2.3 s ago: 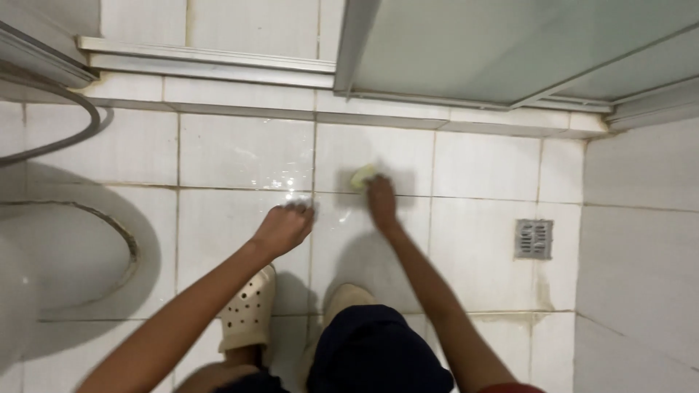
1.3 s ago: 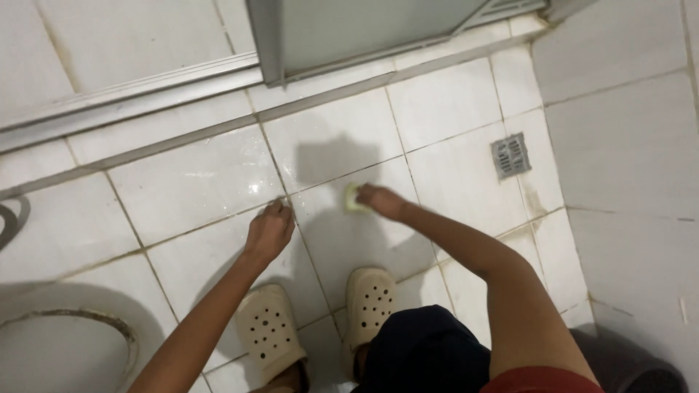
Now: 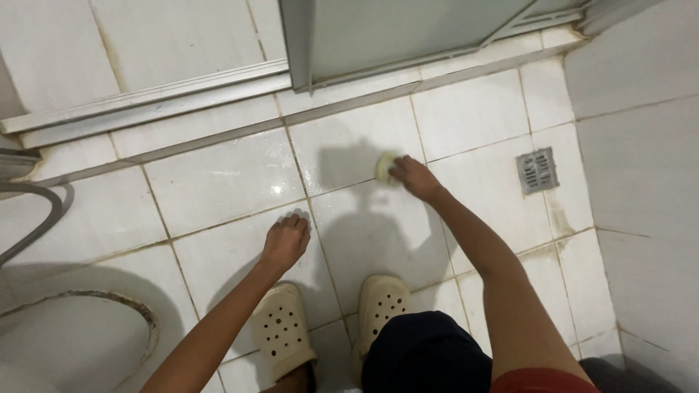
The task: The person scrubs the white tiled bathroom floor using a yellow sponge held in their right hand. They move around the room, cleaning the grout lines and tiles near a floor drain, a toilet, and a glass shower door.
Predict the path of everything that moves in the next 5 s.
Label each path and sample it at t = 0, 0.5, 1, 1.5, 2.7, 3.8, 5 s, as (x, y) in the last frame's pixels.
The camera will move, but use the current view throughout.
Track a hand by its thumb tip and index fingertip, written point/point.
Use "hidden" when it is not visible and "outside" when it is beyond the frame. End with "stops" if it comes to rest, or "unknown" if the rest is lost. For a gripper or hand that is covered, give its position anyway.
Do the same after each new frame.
yellow sponge: (388, 168) (315, 178) (386, 181) (318, 179) (320, 213) (324, 221) (349, 194)
left hand: (304, 230)/(302, 228) (303, 229)/(302, 227) (303, 231)/(303, 226) (302, 231)/(301, 228) (312, 246)/(312, 241) (309, 244)/(308, 241) (308, 249)/(307, 244)
right hand: (396, 177)/(391, 172) (324, 188)/(316, 183) (395, 186)/(387, 184) (329, 189)/(322, 185) (329, 223)/(322, 217) (331, 226)/(324, 222) (360, 198)/(351, 194)

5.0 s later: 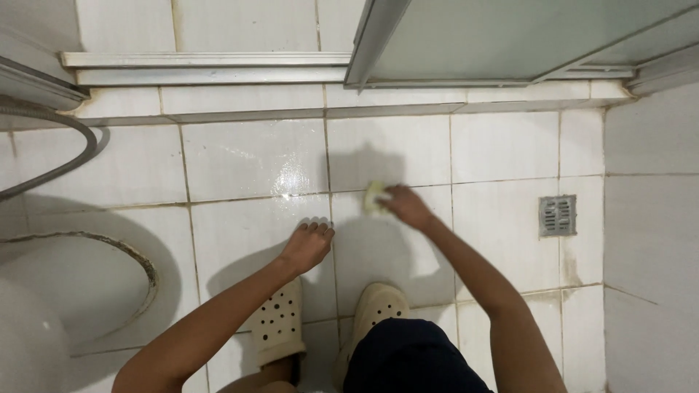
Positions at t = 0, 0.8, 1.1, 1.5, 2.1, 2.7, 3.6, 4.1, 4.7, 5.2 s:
yellow sponge: (376, 198) (303, 211) (372, 196) (336, 136) (405, 222) (372, 131) (414, 157) (404, 206) (337, 177) (406, 189)
right hand: (385, 204)/(377, 198) (301, 222)/(306, 214) (382, 202)/(379, 195) (344, 151)/(337, 139) (418, 229)/(412, 221) (374, 145)/(371, 132) (410, 171)/(410, 159) (407, 214)/(403, 206) (343, 189)/(339, 177) (408, 194)/(408, 189)

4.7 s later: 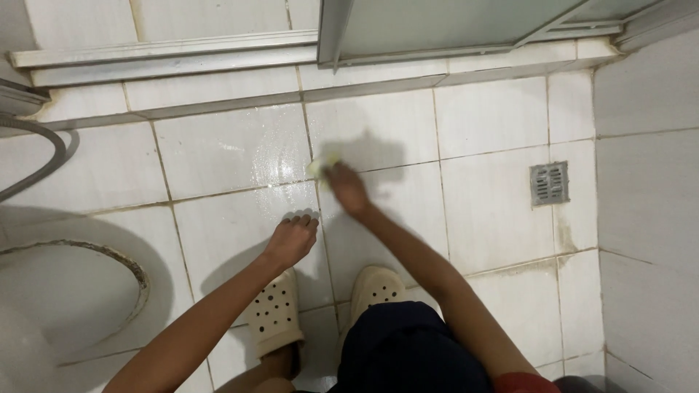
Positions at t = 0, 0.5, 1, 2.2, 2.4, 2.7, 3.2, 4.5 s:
yellow sponge: (324, 168) (397, 175) (333, 159) (344, 175) (321, 169) (279, 211) (346, 169) (268, 160)
left hand: (310, 232)/(309, 233) (309, 231)/(308, 231) (308, 231)/(306, 232) (262, 260)/(262, 260) (266, 252)/(265, 252) (271, 250)/(271, 248) (269, 250)/(268, 251) (274, 255)/(274, 249)
right hand: (333, 180)/(327, 168) (399, 180)/(399, 174) (337, 179)/(333, 165) (348, 188)/(348, 177) (326, 181)/(311, 165) (287, 218)/(274, 207) (347, 181)/(341, 159) (277, 169)/(267, 155)

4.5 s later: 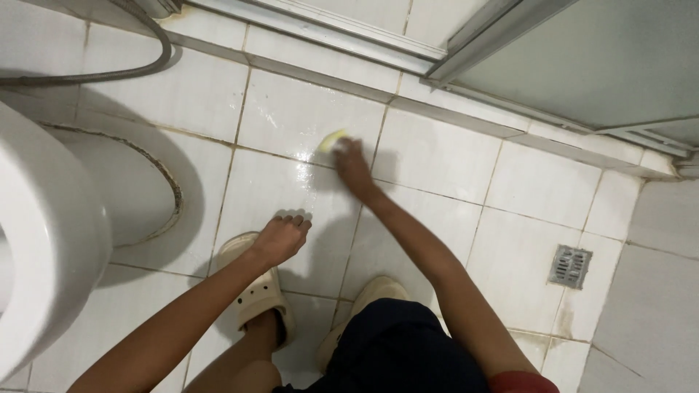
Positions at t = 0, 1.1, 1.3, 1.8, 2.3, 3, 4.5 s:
yellow sponge: (333, 144) (334, 157) (344, 219) (438, 179) (365, 245) (337, 146) (374, 167)
right hand: (337, 156)/(335, 139) (343, 169)/(341, 164) (349, 230)/(348, 222) (429, 190)/(435, 183) (375, 250)/(370, 245) (347, 165)/(338, 153) (382, 170)/(379, 159)

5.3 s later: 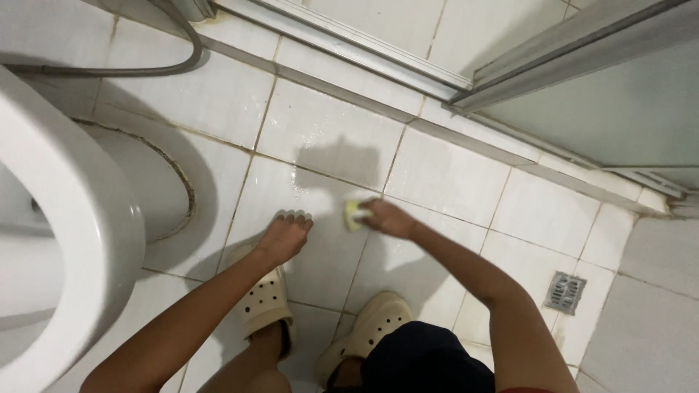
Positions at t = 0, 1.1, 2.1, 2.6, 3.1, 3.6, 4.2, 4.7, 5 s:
yellow sponge: (354, 214) (384, 170) (339, 212) (298, 112) (334, 210) (294, 125) (352, 209) (301, 98) (284, 156)
left hand: (302, 233)/(305, 225) (297, 233)/(300, 227) (301, 233)/(304, 225) (296, 237)/(298, 229) (302, 234)/(306, 225) (294, 238)/(296, 229) (301, 237)/(305, 228) (282, 240)/(283, 234) (284, 234)/(285, 228)
right hand: (359, 218)/(357, 208) (389, 179)/(388, 168) (348, 219)/(343, 214) (304, 129)/(301, 122) (342, 214)/(337, 211) (302, 139)/(300, 137) (359, 211)/(356, 204) (305, 117)/(300, 106) (297, 165)/(288, 163)

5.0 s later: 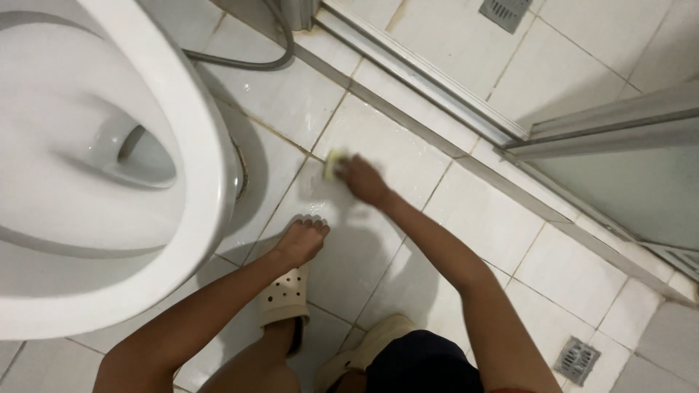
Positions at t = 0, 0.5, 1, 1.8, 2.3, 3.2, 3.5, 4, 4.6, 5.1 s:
yellow sponge: (336, 166) (384, 168) (309, 155) (358, 135) (350, 229) (330, 164) (342, 221) (359, 130) (315, 203) (373, 162)
right hand: (346, 177)/(338, 174) (389, 176)/(387, 173) (315, 167)/(310, 162) (359, 148)/(355, 141) (357, 236)/(351, 234) (336, 177)/(326, 170) (353, 226)/(346, 224) (358, 142)/(353, 135) (322, 208)/(316, 204) (377, 169)/(372, 169)

